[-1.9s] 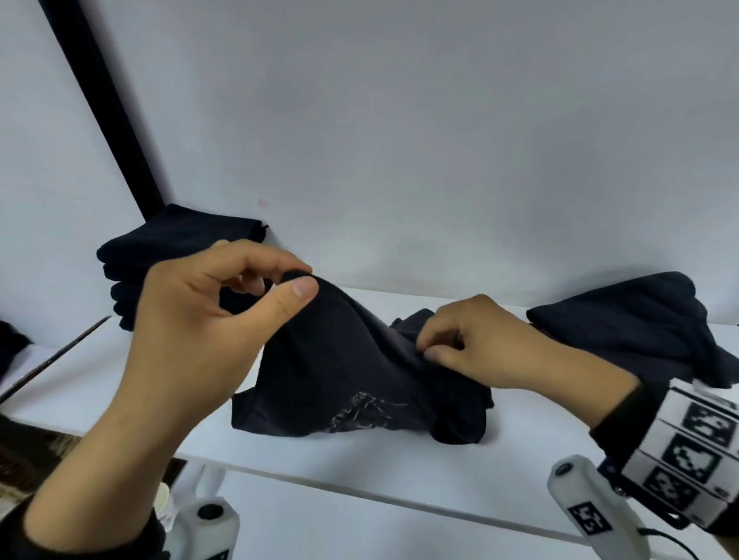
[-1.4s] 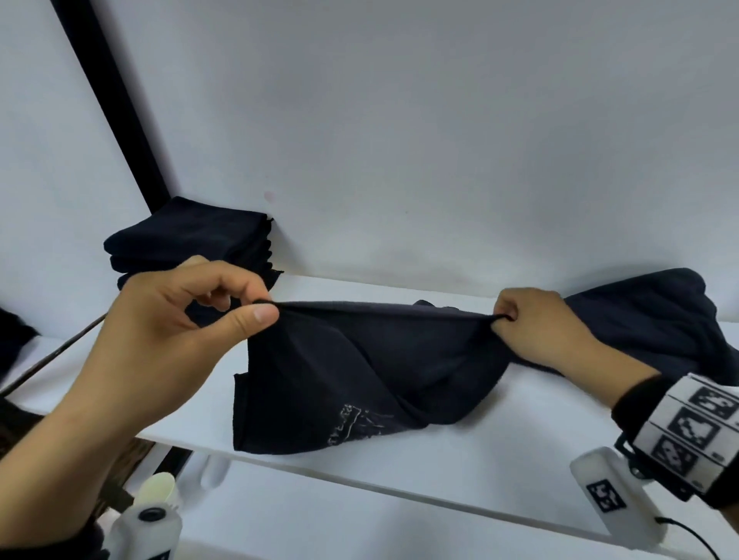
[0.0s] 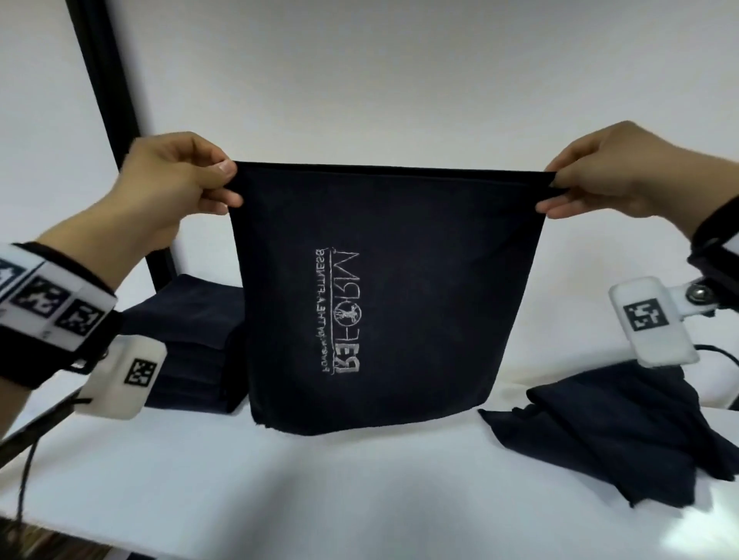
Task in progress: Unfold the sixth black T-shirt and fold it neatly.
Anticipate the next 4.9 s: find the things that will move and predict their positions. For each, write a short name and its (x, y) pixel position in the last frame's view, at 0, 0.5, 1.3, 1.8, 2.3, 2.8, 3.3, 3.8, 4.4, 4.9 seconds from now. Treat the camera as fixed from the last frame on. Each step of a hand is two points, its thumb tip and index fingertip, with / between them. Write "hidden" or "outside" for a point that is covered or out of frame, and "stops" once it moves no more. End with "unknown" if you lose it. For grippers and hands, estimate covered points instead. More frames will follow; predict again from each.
black cloth with white logo: (387, 294) (394, 301) (374, 449) (398, 459) (410, 477) (408, 486) (399, 498) (406, 495) (407, 556) (401, 493)
left hand: (235, 167)/(227, 169) (245, 245)/(239, 248) (250, 373)/(243, 383) (303, 447)/(324, 429) (405, 409)/(413, 392) (422, 427)/(422, 392) (453, 433)/(440, 386) outside/(387, 487) outside (362, 425)/(352, 431)
right hand: (563, 183)/(551, 181) (557, 249)/(541, 244) (507, 406)/(508, 409) (467, 555)/(480, 534) outside/(383, 546) outside/(438, 547) outside outside/(435, 543) outside (436, 445)/(429, 453)

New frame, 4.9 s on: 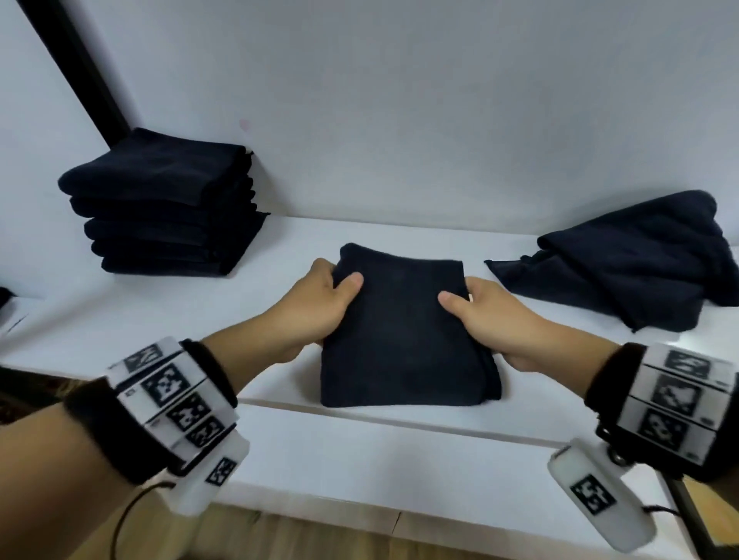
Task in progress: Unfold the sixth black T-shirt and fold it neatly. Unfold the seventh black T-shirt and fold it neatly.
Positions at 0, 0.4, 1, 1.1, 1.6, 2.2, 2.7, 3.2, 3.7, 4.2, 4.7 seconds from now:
black cloth with white logo: (404, 333) (411, 340) (278, 148) (206, 97) (194, 171) (214, 177) (223, 191) (224, 194) (193, 178) (152, 158) (152, 158)
black cloth with white logo: (641, 254) (641, 254) (641, 254) (641, 254) (641, 254) (641, 254) (641, 254) (641, 254) (641, 254) (729, 235) outside
left hand: (361, 271)/(351, 281) (365, 318)/(336, 288) (177, 83)/(183, 41) (86, 6)/outside (66, 103)/(76, 89) (90, 121)/(115, 104) (162, 160)/(159, 133) (177, 153)/(153, 136) (164, 141)/(154, 133) (556, 262)/(548, 258) (659, 250)/(661, 253)
right hand: (440, 289)/(432, 297) (444, 320)/(475, 337) (294, 108)/(291, 111) (202, 53)/(200, 50) (189, 135)/(184, 140) (196, 119)/(209, 128) (161, 168)/(185, 148) (154, 170)/(182, 148) (504, 246)/(505, 246) (629, 327)/(621, 266) (678, 254)/(711, 282)

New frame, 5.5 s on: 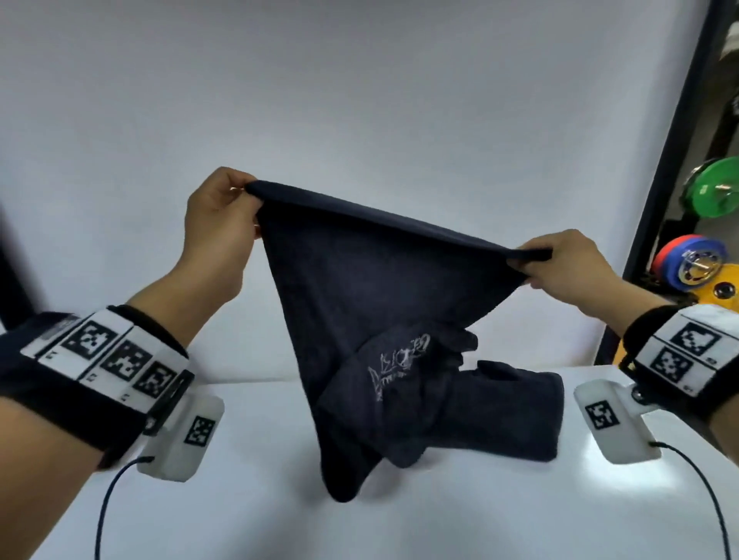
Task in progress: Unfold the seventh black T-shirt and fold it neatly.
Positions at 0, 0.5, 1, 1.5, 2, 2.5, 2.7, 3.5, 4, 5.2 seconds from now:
black cloth with white logo: (369, 312) (309, 380) (277, 390) (236, 375) (278, 355) (294, 372) (265, 417) (205, 499) (200, 546) (264, 304)
left hand: (255, 205)/(261, 194) (192, 213)/(187, 176) (198, 205)/(206, 192) (167, 231)/(167, 203) (204, 174)/(211, 165) (203, 265)/(183, 264) (206, 357)/(208, 360) outside outside outside
right hand: (512, 260)/(509, 265) (380, 202)/(373, 206) (319, 313)/(345, 313) (322, 256)/(308, 260) (356, 305)/(371, 313) (419, 305)/(411, 297) (379, 395)/(352, 386) outside (283, 450)/(268, 445) (391, 144)/(381, 139)

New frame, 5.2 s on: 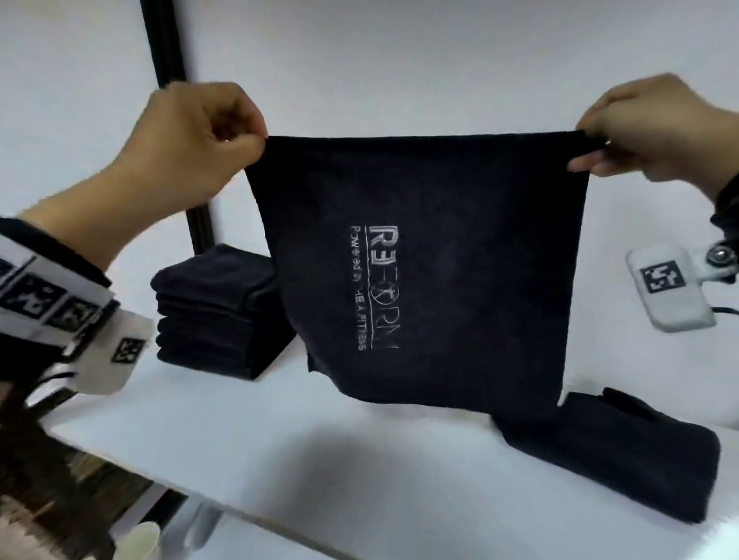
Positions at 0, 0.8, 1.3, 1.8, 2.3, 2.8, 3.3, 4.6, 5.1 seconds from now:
black cloth with white logo: (427, 271) (409, 285) (406, 278) (374, 485) (389, 462) (411, 465) (410, 475) (418, 500) (414, 534)
left hand: (255, 141)/(267, 143) (285, 160)/(299, 173) (254, 207)/(272, 215) (226, 410)/(222, 415) (306, 435)/(314, 421) (389, 390)/(421, 391) (417, 416)/(436, 393) outside/(374, 528) (361, 546)/(378, 549)
right hand: (591, 129)/(579, 123) (562, 187)/(562, 179) (567, 240)/(568, 238) (558, 456)/(553, 458) (486, 483)/(469, 458) outside outside/(445, 536) outside outside

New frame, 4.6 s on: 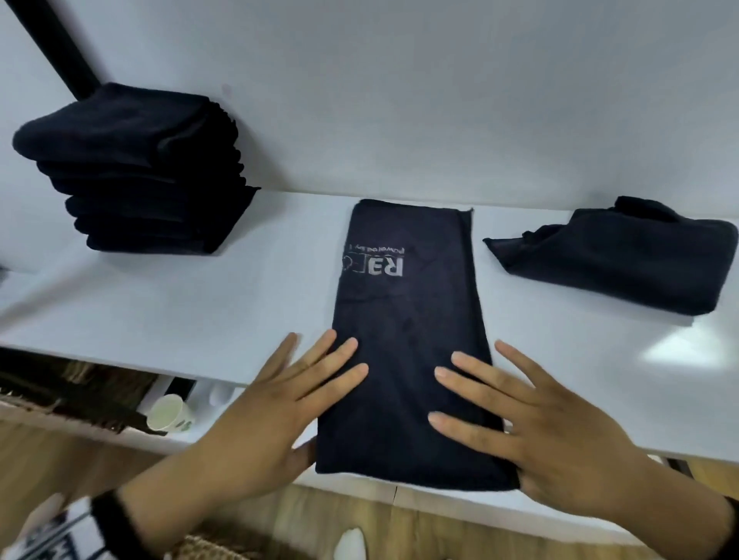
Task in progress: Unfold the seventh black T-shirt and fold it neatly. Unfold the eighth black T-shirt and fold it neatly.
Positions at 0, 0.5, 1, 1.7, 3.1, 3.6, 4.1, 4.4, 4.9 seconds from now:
black cloth with white logo: (410, 344) (406, 379) (416, 334) (440, 355) (115, 113) (122, 122) (133, 127) (151, 120) (153, 109)
left hand: (317, 444)/(367, 375) (346, 401)/(368, 398) (364, 356)/(365, 284) (373, 343)/(339, 296) (77, 86)/(74, 57) (115, 92)/(136, 98) (134, 99)/(135, 86) (136, 93)/(138, 97) (508, 249)/(500, 245)
right hand: (507, 450)/(431, 413) (514, 432)/(477, 434) (461, 284)/(442, 301) (464, 318)/(490, 345) (135, 99)/(177, 76) (103, 119)/(149, 97) (122, 145)/(172, 129) (416, 237)/(422, 238) (632, 290)/(624, 280)

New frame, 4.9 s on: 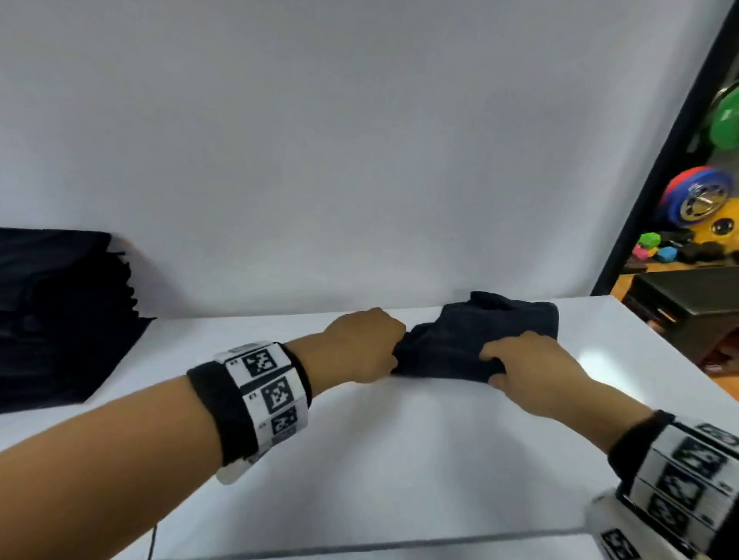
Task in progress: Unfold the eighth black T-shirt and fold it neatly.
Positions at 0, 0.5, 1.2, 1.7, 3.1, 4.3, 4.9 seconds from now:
black cloth with white logo: (479, 335) (480, 332) (435, 312) (396, 321) (399, 289) (383, 282) (333, 326)
left hand: (383, 355)/(378, 351) (444, 339)/(453, 337) (401, 234)/(410, 238) (419, 160)/(423, 185) (272, 290)/(275, 274) (172, 208)/(157, 178) (146, 220)/(115, 200)
right hand: (487, 376)/(482, 367) (488, 363)/(469, 342) (489, 189)/(507, 182) (399, 209)/(422, 193) (484, 97)/(481, 84) (526, 84)/(535, 75) (471, 282)/(474, 277)

